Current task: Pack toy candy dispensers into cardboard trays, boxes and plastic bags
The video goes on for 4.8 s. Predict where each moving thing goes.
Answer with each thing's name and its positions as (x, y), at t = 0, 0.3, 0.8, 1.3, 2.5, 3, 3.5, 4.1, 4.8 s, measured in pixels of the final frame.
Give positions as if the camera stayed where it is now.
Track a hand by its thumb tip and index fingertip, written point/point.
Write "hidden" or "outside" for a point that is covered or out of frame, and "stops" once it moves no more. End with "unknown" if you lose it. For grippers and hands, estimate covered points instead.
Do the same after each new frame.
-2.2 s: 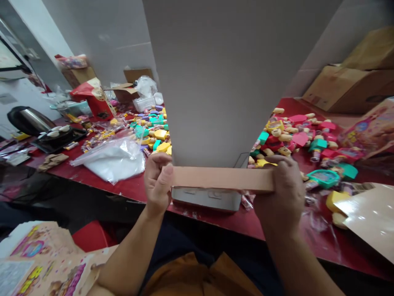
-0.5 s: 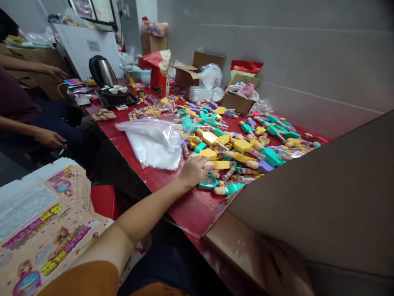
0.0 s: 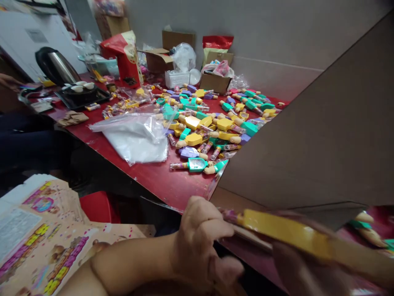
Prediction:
cardboard display box with tall lid: (314, 177) (311, 173) (300, 186) (306, 182) (299, 180) (316, 172) (290, 182) (283, 176) (305, 182)
yellow bear candy dispenser: (292, 234) (259, 194) (240, 186) (244, 172) (242, 177) stops
yellow bear candy dispenser: (193, 140) (193, 140) (193, 140) (193, 140) (189, 141) (320, 231) (258, 218) (237, 204) (240, 192)
left hand: (253, 265)/(250, 242) (241, 234)/(246, 229) (247, 238)/(250, 230) (249, 247)/(255, 243) (184, 152)/(189, 147) (212, 213)/(207, 199) (211, 216)/(211, 203) (212, 209)/(209, 203) (206, 109)/(202, 110)
right hand: (265, 225)/(274, 216) (247, 192)/(252, 194) (226, 187)/(235, 184) (237, 181)/(247, 166) (230, 238)/(226, 231) (282, 224)/(260, 201) (242, 214)/(242, 215) (245, 209)/(250, 196) unknown

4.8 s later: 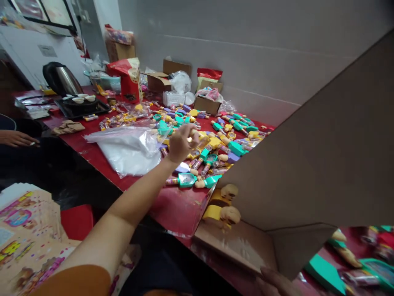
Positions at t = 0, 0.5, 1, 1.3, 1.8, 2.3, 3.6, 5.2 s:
cardboard display box with tall lid: (268, 198) (282, 205) (273, 196) (277, 192) (277, 192) (299, 179) (238, 145) (238, 145)
yellow bear candy dispenser: (195, 139) (243, 285) (229, 241) (226, 230) (217, 226) stops
green bear candy dispenser: (187, 179) (187, 179) (187, 179) (187, 179) (165, 191) (280, 224) (219, 186) (219, 186)
green bear candy dispenser: (326, 273) (326, 273) (326, 273) (326, 273) (326, 273) (326, 273) (320, 264) (215, 194)
green bear candy dispenser: (379, 272) (379, 272) (379, 272) (379, 272) (379, 272) (379, 272) (379, 272) outside
left hand: (196, 131)/(193, 131) (225, 264)/(226, 243) (198, 231)/(197, 228) (187, 201)/(189, 200) (161, 219)/(167, 204) (262, 243)/(269, 233) (241, 213)/(260, 204) (242, 213)/(261, 202)

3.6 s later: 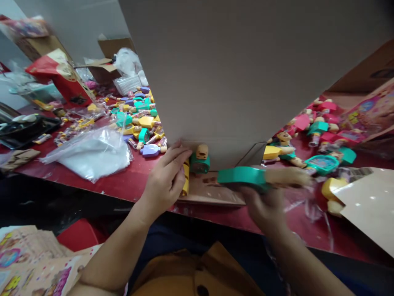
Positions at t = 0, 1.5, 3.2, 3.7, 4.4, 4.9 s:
green bear candy dispenser: (249, 178) (166, 161) stops
green bear candy dispenser: (323, 164) (282, 187) (164, 177) stops
yellow bear candy dispenser: hidden hidden (273, 147) (276, 152) (181, 152) (175, 150)
left hand: (181, 166)/(194, 152) (182, 166)/(194, 150) (160, 169)/(163, 162) (162, 165)/(169, 151) (163, 163)/(167, 152) (163, 160)/(167, 148)
right hand: (230, 181)/(229, 186) (261, 193)/(255, 189) (221, 174)/(218, 156) (293, 153)/(293, 152) (180, 147)/(187, 145) (225, 154)/(235, 154)

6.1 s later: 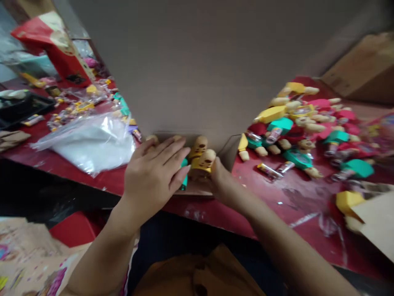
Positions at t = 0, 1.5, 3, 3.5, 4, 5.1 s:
purple bear candy dispenser: hidden (252, 187) (200, 179) stops
red bear candy dispenser: hidden hidden hidden (322, 200) hidden (213, 150)
left hand: (187, 166)/(192, 150) (190, 166)/(195, 152) (225, 169)/(219, 160) (213, 166)/(206, 152) (208, 168)/(206, 146) (204, 167)/(206, 142)
right hand: (203, 177)/(201, 166) (284, 181)/(266, 190) (341, 136)/(352, 145) (354, 185)/(344, 193) unknown

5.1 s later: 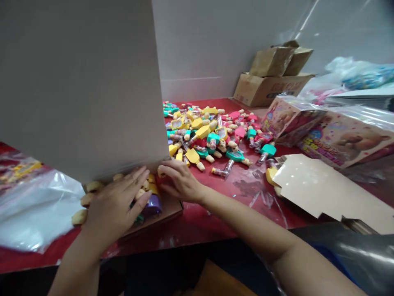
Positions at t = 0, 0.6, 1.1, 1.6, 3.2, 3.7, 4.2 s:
red bear candy dispenser: hidden hidden hidden (238, 234) (168, 184) stops
red bear candy dispenser: hidden hidden hidden hidden (242, 129) (237, 148) (227, 189)
right hand: (169, 175)/(170, 167) (226, 142)/(230, 145) unknown

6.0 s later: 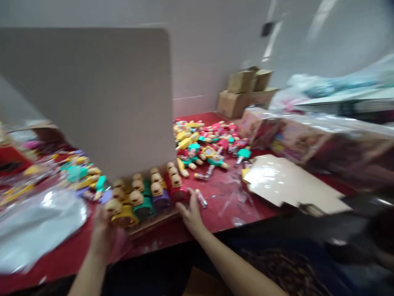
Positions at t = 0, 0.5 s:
cardboard display box with tall lid: (126, 144) (158, 205)
right hand: (175, 202)/(184, 189) (203, 199)/(191, 202)

